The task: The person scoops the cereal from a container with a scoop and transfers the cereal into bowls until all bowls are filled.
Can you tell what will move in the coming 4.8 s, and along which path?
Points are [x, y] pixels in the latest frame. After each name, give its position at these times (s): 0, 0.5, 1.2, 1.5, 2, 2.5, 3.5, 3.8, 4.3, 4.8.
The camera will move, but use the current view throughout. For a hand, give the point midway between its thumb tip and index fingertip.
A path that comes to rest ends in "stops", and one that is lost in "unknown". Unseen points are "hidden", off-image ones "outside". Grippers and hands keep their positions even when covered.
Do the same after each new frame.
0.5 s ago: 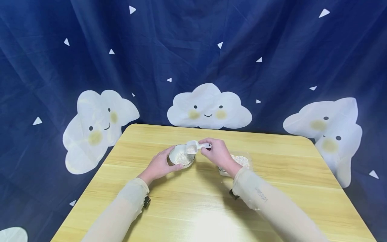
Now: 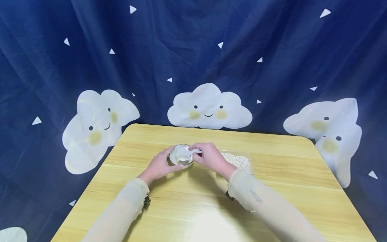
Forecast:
white plastic scoop: [187, 153] [193, 154] [255, 156] [254, 157] [250, 155] [245, 155] [244, 162] [242, 162] [241, 161] [251, 156]
left hand: [178, 156] [178, 156] [201, 153] [219, 160] [219, 158] [222, 159] stops
right hand: [191, 153] [198, 155] [264, 158] [263, 158] [257, 156] [253, 156] [252, 162] [250, 163] [250, 163] [263, 161]

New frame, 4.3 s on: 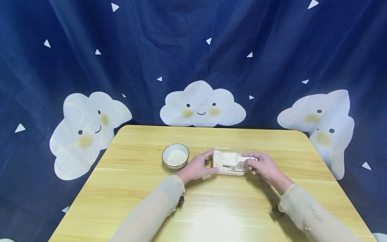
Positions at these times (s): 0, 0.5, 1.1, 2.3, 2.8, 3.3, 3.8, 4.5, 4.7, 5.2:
white plastic scoop: [235, 159] [244, 153] [241, 148] [213, 143] [194, 145] [187, 153] [188, 153] [185, 146] stops
left hand: [217, 159] [217, 159] [214, 158] [167, 157] [170, 157] stops
right hand: [243, 160] [256, 158] [253, 152] [225, 145] [205, 146] [193, 152] [193, 152] [190, 146] [185, 149] [189, 151]

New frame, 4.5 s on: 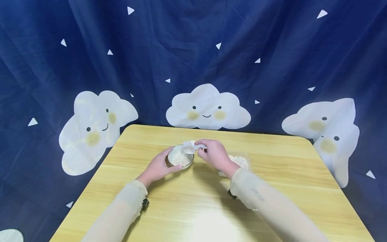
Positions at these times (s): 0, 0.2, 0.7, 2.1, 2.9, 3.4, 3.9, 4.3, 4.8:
white plastic scoop: [192, 147] [187, 148] [190, 149] [246, 157] [247, 160] [242, 163] [240, 163] [243, 162] [248, 155]
left hand: [176, 157] [176, 157] [176, 157] [219, 159] [220, 162] stops
right hand: [196, 147] [191, 150] [196, 152] [250, 159] [254, 159] [250, 164] [249, 165] [254, 164] [261, 160]

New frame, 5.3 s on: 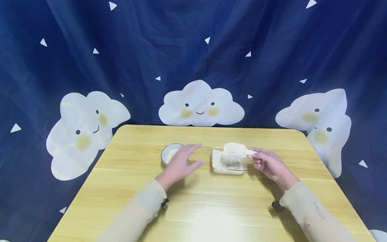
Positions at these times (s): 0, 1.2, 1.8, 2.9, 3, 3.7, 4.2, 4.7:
white plastic scoop: [239, 150] [189, 147] [188, 144] [182, 141] [181, 141] [198, 144] [249, 152] [244, 158]
left hand: [198, 152] [169, 156] [169, 156] [169, 156] [169, 156] [169, 154] [204, 159] [214, 158]
right hand: [251, 153] [195, 146] [195, 144] [187, 145] [186, 147] [205, 145] [257, 151] [250, 155]

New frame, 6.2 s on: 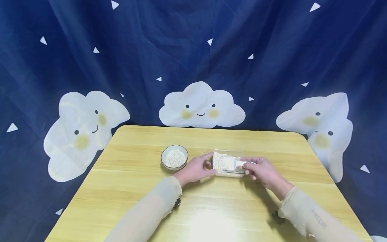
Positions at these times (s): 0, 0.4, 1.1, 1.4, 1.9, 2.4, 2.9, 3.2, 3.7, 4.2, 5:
white plastic scoop: [232, 163] [233, 162] [244, 150] [242, 149] [233, 147] [209, 148] [187, 151] [183, 155] [182, 151] [184, 147] [186, 150]
left hand: [215, 162] [215, 161] [215, 162] [201, 159] [165, 158] [167, 158] stops
right hand: [241, 164] [244, 164] [256, 156] [256, 155] [247, 151] [220, 149] [195, 151] [190, 153] [186, 151] [189, 148] [194, 156]

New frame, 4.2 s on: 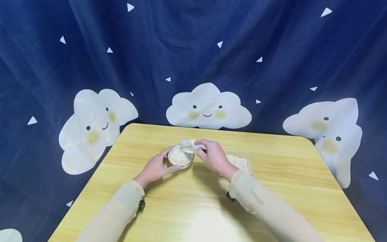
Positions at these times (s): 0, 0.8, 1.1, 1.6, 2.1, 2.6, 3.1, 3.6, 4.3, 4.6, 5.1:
white plastic scoop: [191, 146] [193, 149] [220, 145] [256, 158] [245, 159] [234, 155] [237, 164] [248, 162] stops
left hand: [174, 157] [175, 157] [176, 155] [208, 162] [220, 159] stops
right hand: [196, 147] [201, 155] [229, 147] [263, 159] [251, 160] [242, 156] [249, 165] [254, 161] stops

